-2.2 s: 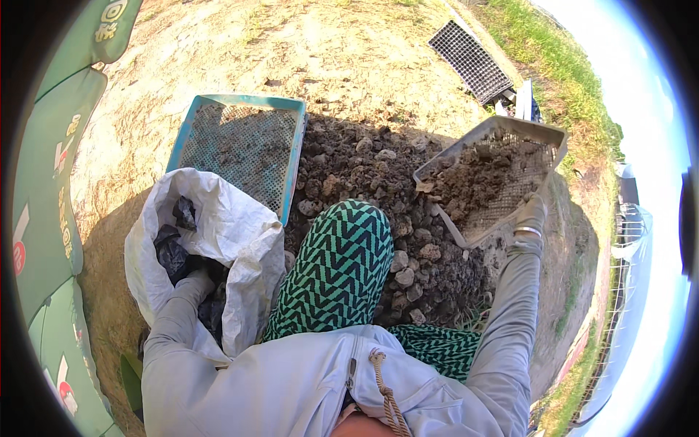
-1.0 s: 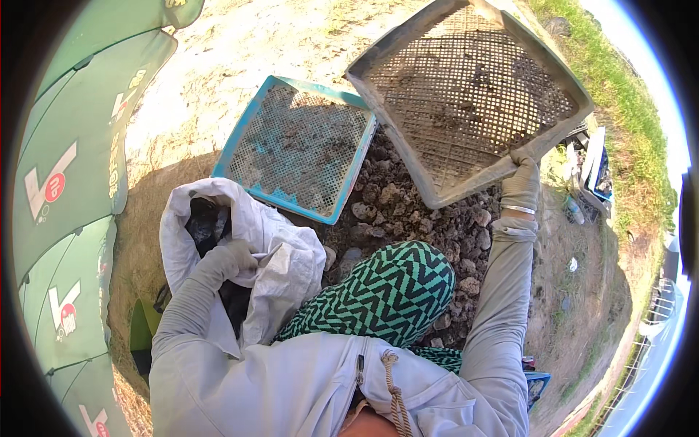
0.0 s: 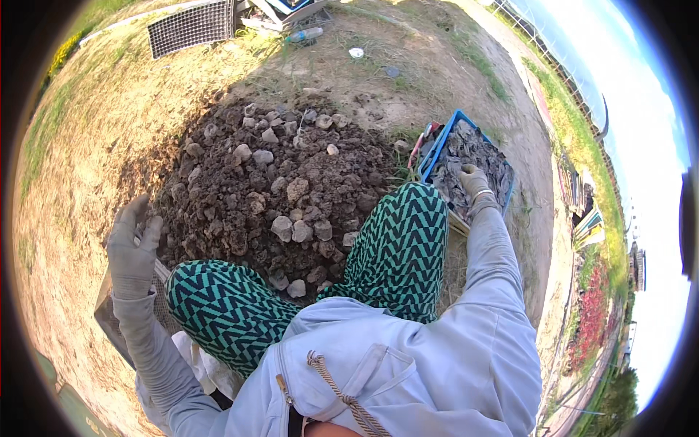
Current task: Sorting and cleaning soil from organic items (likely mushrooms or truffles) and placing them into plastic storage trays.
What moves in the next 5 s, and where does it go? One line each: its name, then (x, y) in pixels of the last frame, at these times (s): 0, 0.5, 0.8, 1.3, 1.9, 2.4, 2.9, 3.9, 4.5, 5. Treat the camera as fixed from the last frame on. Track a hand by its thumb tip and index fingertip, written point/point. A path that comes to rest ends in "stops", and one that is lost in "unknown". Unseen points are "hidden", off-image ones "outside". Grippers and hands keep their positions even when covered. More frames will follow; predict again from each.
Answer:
blue mesh tray of pots: (467, 169) (463, 181) (455, 180) (457, 193) (439, 193) (303, 181) (300, 188) stops
left hand: (155, 220)/(145, 198) (328, 175)/(324, 165) (371, 179)/(365, 174) (424, 155)/(418, 142) (405, 172)/(398, 167) (249, 214)/(244, 213) (204, 166)/(203, 162) (176, 158)/(174, 154) (182, 146)/(181, 141) (179, 146)/(177, 141)
right hand: (458, 173)/(462, 167) (483, 241)/(493, 249) (477, 239)/(481, 243) (448, 266)/(447, 263) (477, 241)/(476, 245) (371, 172)/(373, 168) (291, 148)/(287, 141) (239, 168)/(234, 153) (226, 165)/(232, 162) (226, 166)/(229, 166)

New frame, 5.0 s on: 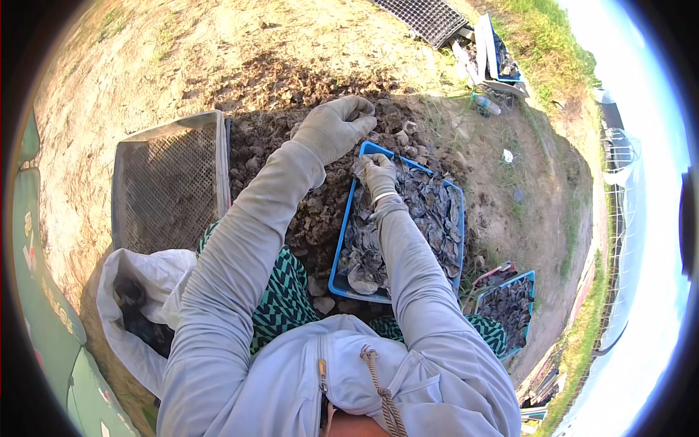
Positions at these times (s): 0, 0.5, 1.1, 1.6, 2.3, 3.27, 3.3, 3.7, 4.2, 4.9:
bunch of crumpled black plastic pots: hidden hidden (359, 112) (353, 113) (358, 125) (350, 120) (351, 118) (361, 127) stops
left hand: (369, 123)/(367, 113) (371, 125)/(369, 116) (363, 128)/(355, 85) (358, 114)/(344, 111) (367, 119)/(352, 114) (359, 115)/(353, 109) (355, 114)/(348, 108) (361, 127)/(358, 116) (368, 128)/(363, 116) (363, 124)/(362, 111)
right hand: (361, 158)/(362, 160) (348, 167)/(353, 165) (371, 102)/(370, 99) (358, 145)/(364, 133) (402, 193)/(401, 188) (384, 106)/(386, 105) (379, 93)/(381, 92) (383, 101)/(369, 103) (376, 171)/(374, 177) (383, 152)/(386, 148)

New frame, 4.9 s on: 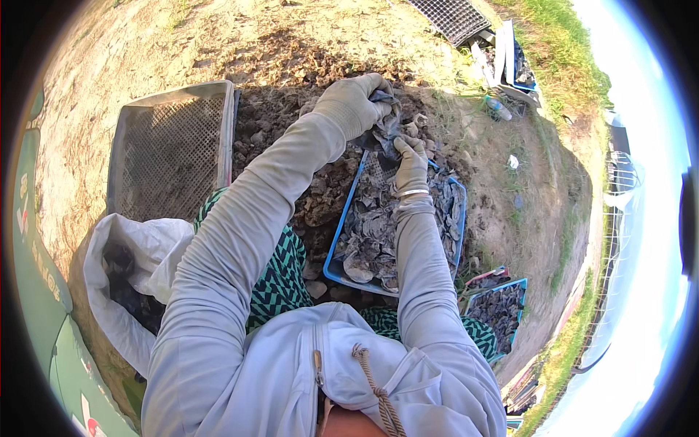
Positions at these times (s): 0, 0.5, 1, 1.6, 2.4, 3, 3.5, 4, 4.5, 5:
bunch of crumpled black plastic pots: (384, 114) (387, 114) (387, 112) (384, 102) (386, 105) (389, 102) (386, 92) (380, 79) (380, 106) (389, 106)
left hand: (383, 109)/(384, 96) (382, 114)/(386, 102) (381, 113)/(386, 103) (376, 103)/(381, 87) (373, 98)/(372, 80) (385, 105)/(374, 72) (377, 98)/(375, 72) (372, 89)/(371, 68) (375, 112)/(379, 96) (384, 113)/(387, 81)
right hand: (396, 140)/(400, 137) (412, 93)/(398, 90) (371, 175)/(373, 178) (384, 147)/(389, 140) (367, 185)/(377, 180) (395, 200)/(406, 194) (419, 66)/(422, 64) (413, 57)/(412, 53) (379, 183)/(391, 167) (393, 169)/(394, 162)

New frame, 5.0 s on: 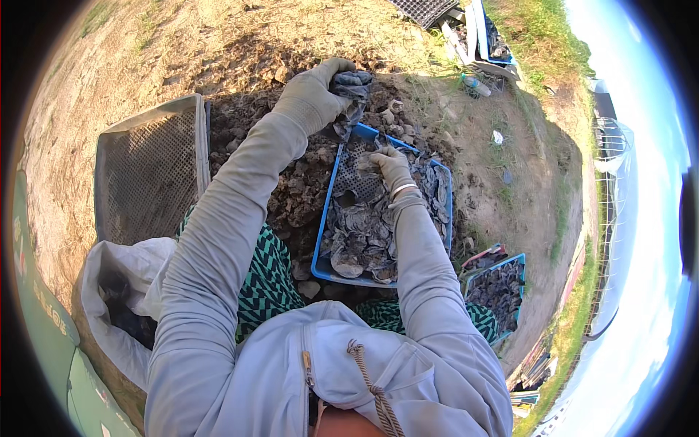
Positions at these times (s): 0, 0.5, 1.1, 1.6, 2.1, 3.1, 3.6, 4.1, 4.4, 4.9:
bunch of crumpled black plastic pots: (351, 95) (353, 91) (351, 97) (356, 96) (355, 102) (360, 100) (355, 95) (332, 74) (334, 77) (337, 71)
left hand: (346, 103)/(346, 70) (343, 92)/(352, 72) (345, 106)/(346, 86) (346, 103)/(351, 78) (348, 94)/(355, 74) (355, 108)/(355, 84) (335, 97)/(348, 72) (314, 38)/(320, 50) (325, 48)/(331, 57) (334, 73)/(321, 40)
right hand: (368, 158)/(369, 151) (370, 67)/(372, 60) (344, 192)/(353, 188) (367, 146)/(369, 143) (368, 73)/(361, 70) (387, 195)/(392, 193) (369, 65)/(375, 62) (350, 224)/(351, 206) (362, 231)/(364, 211) (378, 138)/(380, 133)

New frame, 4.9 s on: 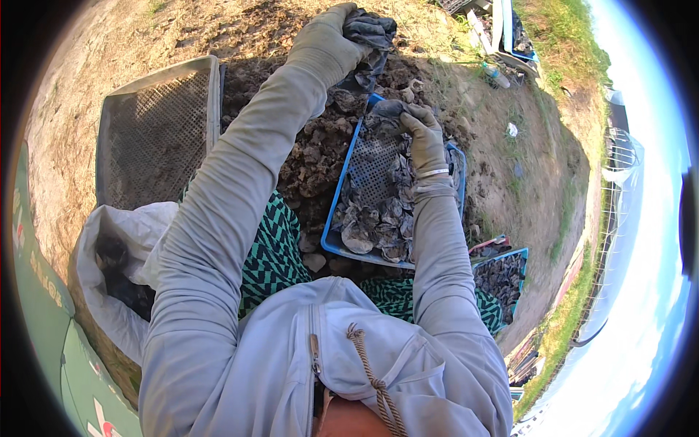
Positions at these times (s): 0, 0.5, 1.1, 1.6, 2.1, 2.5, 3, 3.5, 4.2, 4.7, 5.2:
bunch of crumpled black plastic pots: (369, 42) (365, 47) (377, 68) (382, 64) (385, 67) (386, 62) (383, 62) (390, 65) (386, 72) (385, 89) (397, 88)
left hand: (367, 43)/(355, 10) (355, 48)/(351, 21) (374, 76)/(369, 47) (375, 71)/(370, 44) (379, 79)/(383, 40) (383, 76)/(382, 47) (378, 74)/(377, 46) (387, 77)/(385, 46) (369, 70)/(381, 41) (382, 94)/(382, 67) (393, 98)/(394, 66)
right hand: (400, 115)/(403, 110) (388, 28)/(392, 27) (387, 131)/(386, 127) (416, 135)/(420, 128) (446, 41)/(449, 37) (412, 82)/(411, 81) (404, 149)/(414, 136) (421, 146)/(426, 145) (408, 24)/(410, 21) (382, 167)/(391, 155) (387, 177)/(393, 160)

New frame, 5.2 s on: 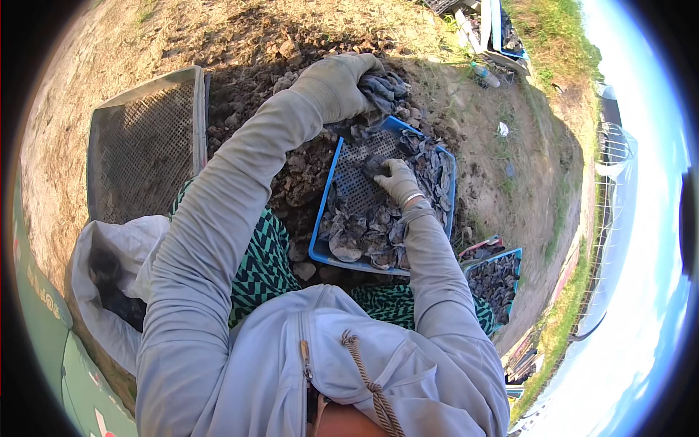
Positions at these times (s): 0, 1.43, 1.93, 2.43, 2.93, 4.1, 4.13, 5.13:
bunch of crumpled black plastic pots: (380, 94) (379, 94) (377, 85) (375, 76) (367, 71) (336, 40) (334, 40) (345, 47)
left hand: (376, 104)/(377, 71) (364, 102)/(372, 72) (367, 94)/(369, 62) (368, 85)/(365, 51) (358, 74)/(357, 38) (346, 33)/(325, 6) (347, 34)/(326, 6) (347, 52)/(329, 19)
right hand: (376, 182)/(382, 165) (383, 102)/(375, 99) (333, 201)/(333, 193) (360, 148)/(364, 143) (375, 33)/(380, 27) (354, 244)/(355, 224) (353, 244)/(355, 224) (367, 75)/(370, 70)

